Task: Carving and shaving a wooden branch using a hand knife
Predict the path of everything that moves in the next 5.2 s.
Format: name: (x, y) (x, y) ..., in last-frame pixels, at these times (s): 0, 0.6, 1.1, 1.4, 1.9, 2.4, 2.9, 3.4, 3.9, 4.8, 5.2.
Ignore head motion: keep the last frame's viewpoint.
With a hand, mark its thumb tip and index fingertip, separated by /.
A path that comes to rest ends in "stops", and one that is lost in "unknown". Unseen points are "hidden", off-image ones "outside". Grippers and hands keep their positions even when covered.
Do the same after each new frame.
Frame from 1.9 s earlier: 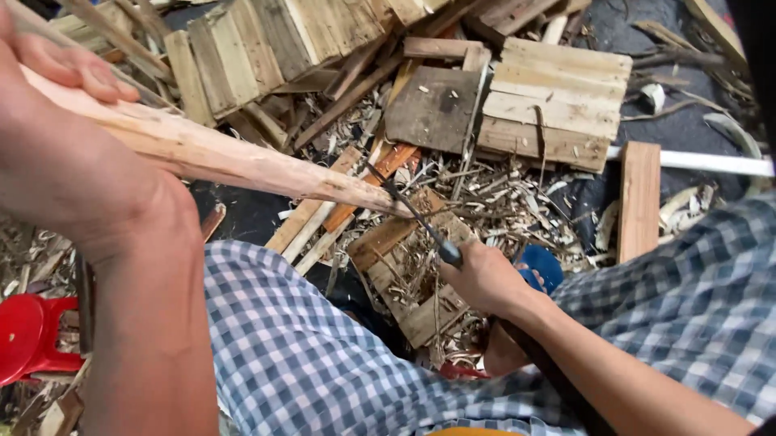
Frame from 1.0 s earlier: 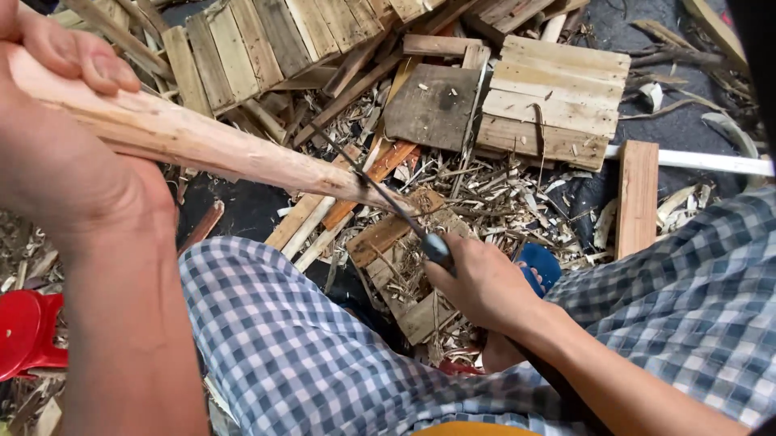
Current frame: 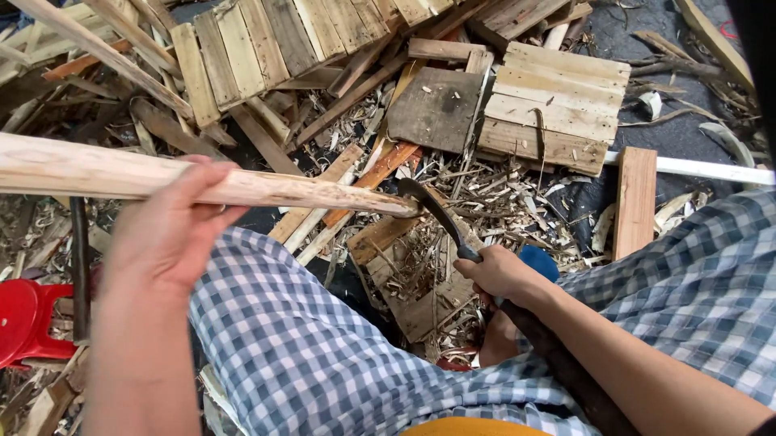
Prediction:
peeled wooden branch: (158, 179) (199, 158) (170, 147) (161, 111) (207, 114) (201, 109) (171, 187) (185, 127) (189, 149) (206, 149) (202, 153)
long-handled curved knife: (491, 285) (495, 281) (495, 277) (495, 279) (527, 250) (478, 279) (457, 281) (450, 274) (492, 279) (470, 280) (466, 273)
left hand: (217, 171)/(209, 165) (148, 144)/(153, 139) (116, 123)/(111, 120) outside/(6, 48) (148, 36)/(157, 36) (256, 96)/(166, 87) (228, 150)/(214, 162) (253, 114)/(244, 114) (247, 126)/(237, 140) (260, 129)/(250, 139) (266, 132)/(223, 119)
right hand: (458, 265)/(470, 286) (460, 260)/(472, 283) (462, 258)/(473, 279) (462, 255)/(470, 278) (485, 217)/(484, 235) (443, 270)/(458, 288) (424, 280)/(444, 288) (417, 273)/(435, 280) (460, 271)/(473, 285) (443, 281)/(456, 289) (438, 271)/(456, 284)

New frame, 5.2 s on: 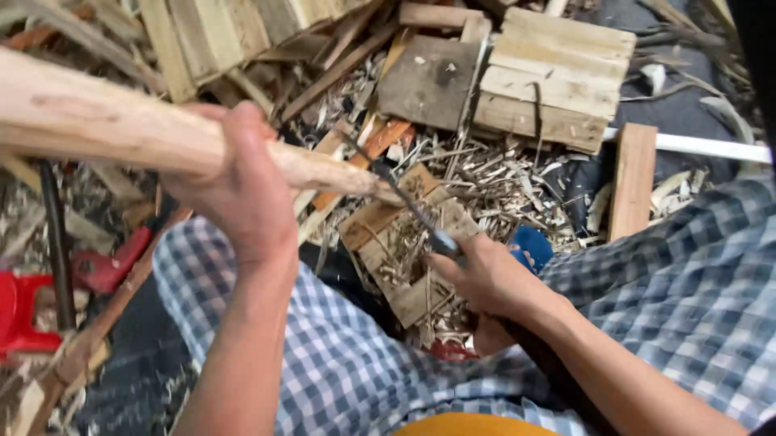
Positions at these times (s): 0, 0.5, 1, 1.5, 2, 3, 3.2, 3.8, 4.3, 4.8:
peeled wooden branch: (188, 143) (181, 158) (180, 156) (181, 140) (179, 137) (180, 143) (172, 147) (167, 144) (172, 137) (243, 58)
long-handled curved knife: (467, 266) (478, 259) (454, 254) (466, 243) (459, 251) (466, 268) (455, 271) (446, 269) (456, 267) (469, 268)
left hand: (257, 120)/(210, 105) (252, 128)/(208, 117) (239, 126)/(235, 129) (256, 122)/(227, 114) (259, 128)/(243, 120) (229, 121)/(216, 113) (226, 122)/(219, 118) (228, 128)/(219, 117) (264, 119)/(252, 127) (315, 93)/(303, 70)
right hand: (438, 264)/(456, 278) (448, 255)/(462, 269) (421, 257)/(436, 265) (430, 245)/(444, 266) (431, 250)/(441, 268) (439, 269)/(448, 283) (433, 269)/(440, 280) (420, 267)/(434, 280) (431, 256)/(441, 264) (437, 261)/(452, 270)

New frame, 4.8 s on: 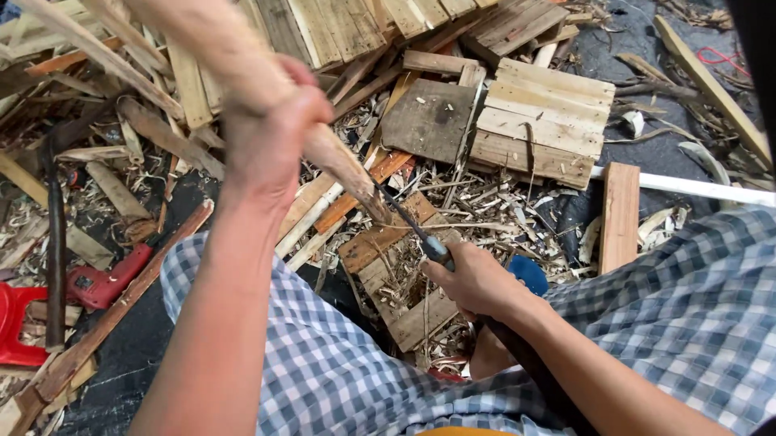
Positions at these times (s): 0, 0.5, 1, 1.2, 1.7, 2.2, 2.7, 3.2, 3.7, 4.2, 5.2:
peeled wooden branch: (255, 75) (242, 100) (248, 98) (260, 104) (238, 123) (216, 147) (221, 147) (220, 146) (216, 148) (210, 161) (220, 145)
long-handled curved knife: (461, 279) (478, 300) (480, 294) (479, 297) (466, 255) (451, 263) (451, 264) (448, 277) (470, 287) (472, 289) (450, 259)
left hand: (320, 108)/(310, 87) (229, 20)/(215, 21) outside/(181, 9) outside/(206, 19) (133, 15)/(164, 55) (99, 60)/(127, 93) (126, 63)/(150, 96) (138, 63)/(160, 77) (137, 67)/(156, 98) (102, 85)/(128, 112) (128, 64)/(149, 94)
right hand: (430, 271)/(444, 281) (450, 294)/(458, 304) (457, 287)/(461, 297) (453, 287)/(465, 291) (433, 252)/(445, 266) (427, 258)/(433, 270) (426, 261)/(435, 280) (426, 275)/(433, 288) (445, 277)/(450, 285) (448, 279)/(456, 291) (427, 259)/(434, 267)

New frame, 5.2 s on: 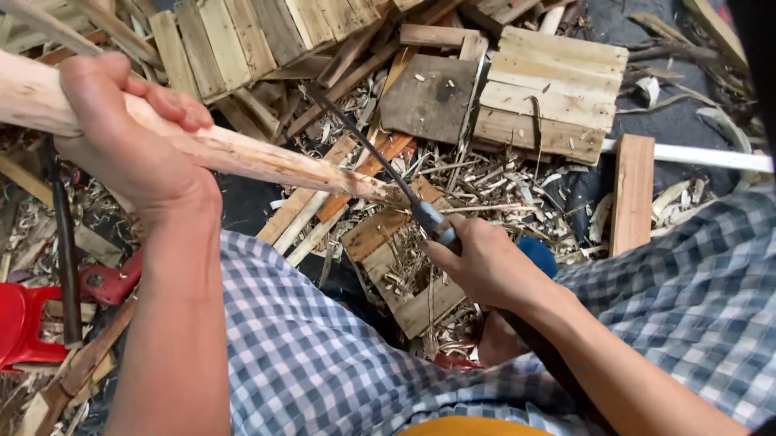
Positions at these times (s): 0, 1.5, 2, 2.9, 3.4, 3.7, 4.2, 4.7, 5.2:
peeled wooden branch: (206, 145) (203, 133) (223, 132) (215, 139) (210, 133) (226, 128) (218, 132) (205, 139) (205, 140)
long-handled curved knife: (458, 252) (481, 267) (483, 276) (471, 275) (466, 245) (471, 262) (478, 256) (467, 264) (475, 267)
left hand: (97, 64)/(125, 95) (175, 82)/(163, 97) (191, 95)/(188, 87) (191, 102)/(180, 104) (149, 53)/(160, 75) (158, 52)/(173, 77) (160, 57)/(169, 78) (145, 64)/(153, 66) (151, 69)/(161, 91)
right hand: (434, 252)/(442, 260) (448, 254)/(459, 267) (451, 260)/(465, 273) (442, 268)/(453, 279) (433, 248)/(446, 264) (440, 256)/(455, 271) (445, 246)/(460, 264) (438, 253)/(450, 261) (448, 254)/(461, 268)

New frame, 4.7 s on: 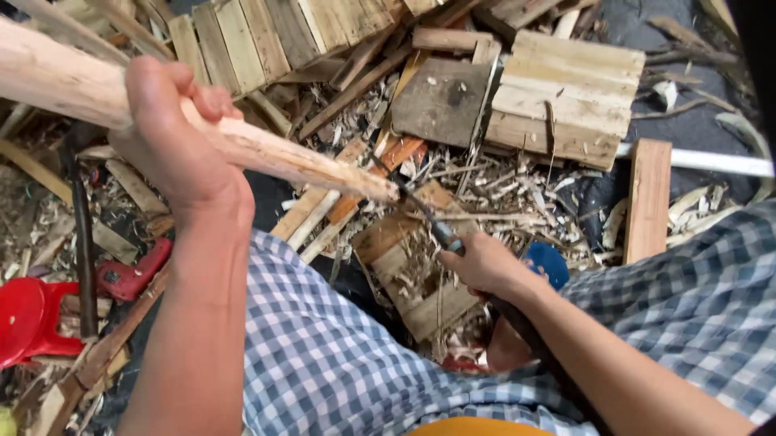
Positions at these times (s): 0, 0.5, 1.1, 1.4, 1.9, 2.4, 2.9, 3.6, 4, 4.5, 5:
peeled wooden branch: (224, 137) (224, 138) (215, 137) (214, 148) (219, 145) (217, 143) (210, 143) (230, 127) (227, 141) (243, 148) (239, 153)
long-handled curved knife: (473, 266) (481, 270) (477, 254) (476, 280) (479, 249) (470, 250) (484, 253) (481, 274) (488, 274) (481, 276) (470, 271)
left hand: (172, 63)/(178, 65) (177, 68)/(185, 90) (142, 72)/(163, 98) (163, 84)/(181, 108) (152, 85)/(165, 107) (153, 78)/(169, 106) (135, 78)/(159, 103) (167, 37)/(172, 40) (174, 68)/(188, 102) (178, 64)/(147, 89) (177, 75)/(205, 105)
right hand: (444, 255)/(456, 264) (454, 257)/(466, 271) (447, 247)/(457, 260) (450, 259)/(459, 265) (446, 246)/(454, 256) (441, 245)/(450, 257) (447, 244)/(461, 259) (450, 261)/(462, 272) (464, 266)/(472, 271) (450, 265)/(464, 281) (446, 265)/(453, 278)

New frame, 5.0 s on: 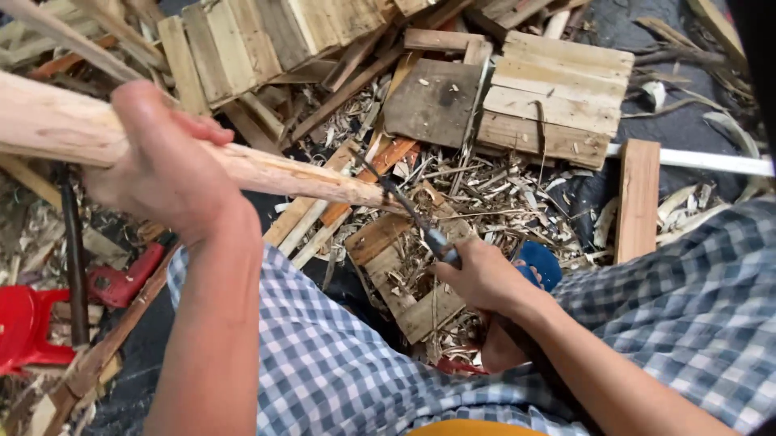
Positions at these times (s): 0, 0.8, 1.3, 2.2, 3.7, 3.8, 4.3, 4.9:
long-handled curved knife: (467, 274) (485, 280) (489, 279) (467, 274) (477, 288) (485, 277) (483, 267) (455, 262)
left hand: (156, 87)/(187, 117) (166, 96)/(197, 123) (170, 97)/(188, 109) (151, 101)/(185, 133) (137, 102)/(97, 99) (127, 95)/(131, 99) (119, 88)/(70, 99) (116, 81)/(66, 89)
right hand: (443, 268)/(451, 281) (459, 269)/(472, 282) (464, 268)/(470, 265) (441, 266)/(447, 268) (451, 277)/(462, 294) (458, 272)/(467, 283) (452, 259)/(461, 270) (432, 260)/(442, 267)

